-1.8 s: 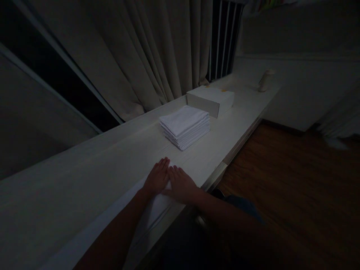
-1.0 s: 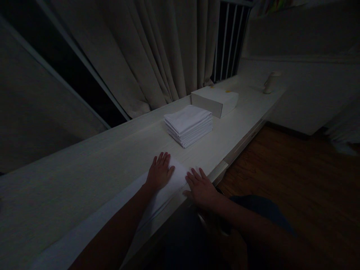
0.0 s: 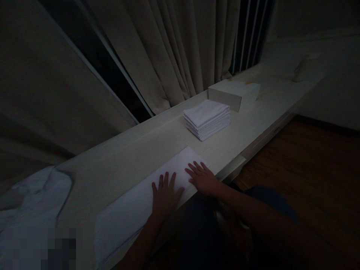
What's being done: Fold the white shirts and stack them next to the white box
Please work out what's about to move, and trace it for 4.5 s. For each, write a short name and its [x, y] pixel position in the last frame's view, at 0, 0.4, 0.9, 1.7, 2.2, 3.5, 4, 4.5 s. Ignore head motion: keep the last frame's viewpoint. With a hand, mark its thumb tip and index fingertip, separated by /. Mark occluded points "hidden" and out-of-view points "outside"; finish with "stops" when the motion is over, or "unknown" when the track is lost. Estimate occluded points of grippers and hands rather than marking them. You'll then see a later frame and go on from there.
folded white shirt: [147, 200] [147, 200] [147, 200] [147, 200] [147, 200] [137, 207] hidden hidden
left hand: [182, 188]/[175, 174] [182, 188]/[175, 174] [176, 187]/[164, 177] [128, 232]/[102, 242] [164, 180]/[157, 172] [157, 197]/[150, 184] [158, 198]/[149, 184] [159, 189]/[151, 178]
right hand: [190, 181]/[185, 170] [203, 167]/[198, 157] [181, 184]/[178, 172] [181, 185]/[177, 173] [181, 185]/[176, 174] [186, 160]/[192, 159] unknown

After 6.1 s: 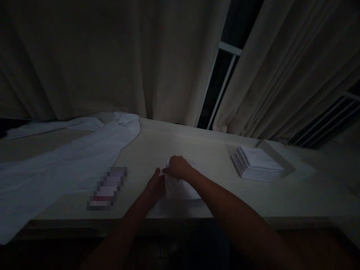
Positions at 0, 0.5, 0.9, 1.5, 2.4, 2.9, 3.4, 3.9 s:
left hand: [164, 168]/[175, 176] [171, 181]/[168, 175] [167, 183]/[164, 180] [163, 198]/[151, 190] [188, 194]/[186, 177] [187, 196]/[186, 178] unknown
right hand: [166, 169]/[172, 166] [207, 199]/[209, 180] [207, 199]/[206, 185] [208, 197]/[206, 186] [198, 169]/[199, 170] [200, 171]/[204, 170] [201, 183]/[208, 175] [191, 185]/[197, 173]

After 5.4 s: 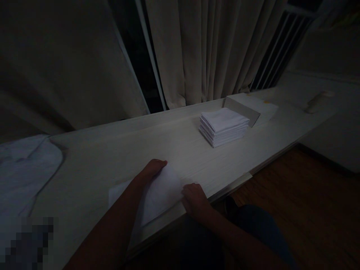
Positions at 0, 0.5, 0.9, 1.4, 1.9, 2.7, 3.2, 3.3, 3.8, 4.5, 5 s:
folded white shirt: [152, 195] [153, 196] [149, 198] [143, 203] [143, 203] [143, 203] [143, 203] [143, 203] [143, 203] [148, 221] [142, 199]
left hand: [169, 162]/[163, 169] [167, 163]/[165, 166] [150, 175]/[146, 166] [143, 216]/[128, 194] [143, 215]/[128, 195] [142, 203]/[132, 187] [146, 204]/[135, 187] [145, 204]/[134, 187] [143, 237]/[131, 212] outside/[123, 249] [106, 195]/[110, 194]
right hand: [185, 199]/[183, 197] [186, 199]/[182, 197] [187, 201]/[181, 193] [152, 182]/[158, 167] [146, 207]/[146, 184] [145, 202]/[151, 180] [152, 183]/[159, 166] [157, 179]/[161, 166] [171, 225]/[167, 191] [186, 231]/[174, 222] [168, 167]/[171, 169]

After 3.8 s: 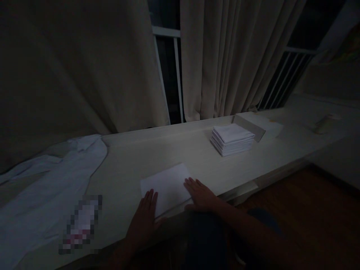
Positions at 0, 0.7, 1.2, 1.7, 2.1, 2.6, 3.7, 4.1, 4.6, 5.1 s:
folded white shirt: [166, 189] [169, 205] [166, 186] [169, 184] stops
left hand: [163, 218]/[158, 195] [140, 238]/[150, 222] [146, 177]/[145, 179] [150, 178]/[142, 177] [158, 197]/[158, 185] [141, 186]/[139, 179] [159, 199]/[159, 186] [160, 199]/[159, 185] [170, 188]/[167, 176] [168, 193]/[164, 180]
right hand: [187, 209]/[185, 183] [198, 215]/[189, 207] [187, 164]/[188, 167] [188, 166]/[191, 160] [209, 169]/[210, 165] [205, 187]/[204, 177] [200, 189]/[199, 181] [188, 180]/[190, 169] [173, 180]/[176, 167] [172, 180]/[176, 168]

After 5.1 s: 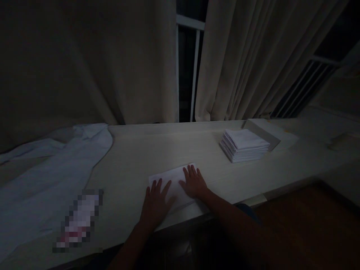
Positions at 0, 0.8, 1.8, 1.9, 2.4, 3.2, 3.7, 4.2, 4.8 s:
folded white shirt: [173, 188] [173, 188] [173, 188] [173, 188] [173, 188] [178, 188] [173, 197] [178, 197] [177, 197]
left hand: [175, 196]/[171, 181] [177, 194]/[174, 180] [141, 194]/[138, 188] [143, 193]/[140, 186] [159, 203]/[157, 191] [175, 226]/[174, 202] [156, 235]/[171, 215] [176, 200]/[174, 186] [180, 200]/[174, 184]
right hand: [180, 182]/[184, 169] [211, 189]/[210, 178] [215, 177]/[214, 175] [213, 178]/[212, 176] [212, 179]/[211, 181] [212, 180]/[211, 184] [211, 183]/[210, 187] [181, 185]/[184, 172] unknown

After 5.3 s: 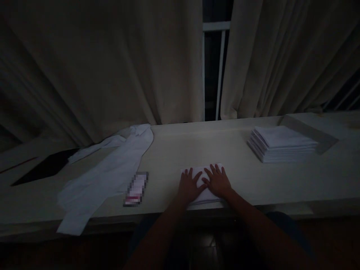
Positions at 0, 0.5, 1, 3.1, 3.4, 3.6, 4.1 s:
folded white shirt: [201, 184] [201, 184] [205, 181] [286, 127] [286, 128] [287, 128] [289, 128]
left hand: [206, 185]/[200, 171] [194, 190]/[189, 177] [185, 190]/[181, 193] [267, 135]/[260, 129] [267, 137]/[258, 131] [267, 137]/[259, 129] [238, 140]/[236, 139]
right hand: [203, 178]/[205, 168] [207, 174]/[209, 164] [223, 182]/[228, 182] [305, 129]/[308, 129] unknown

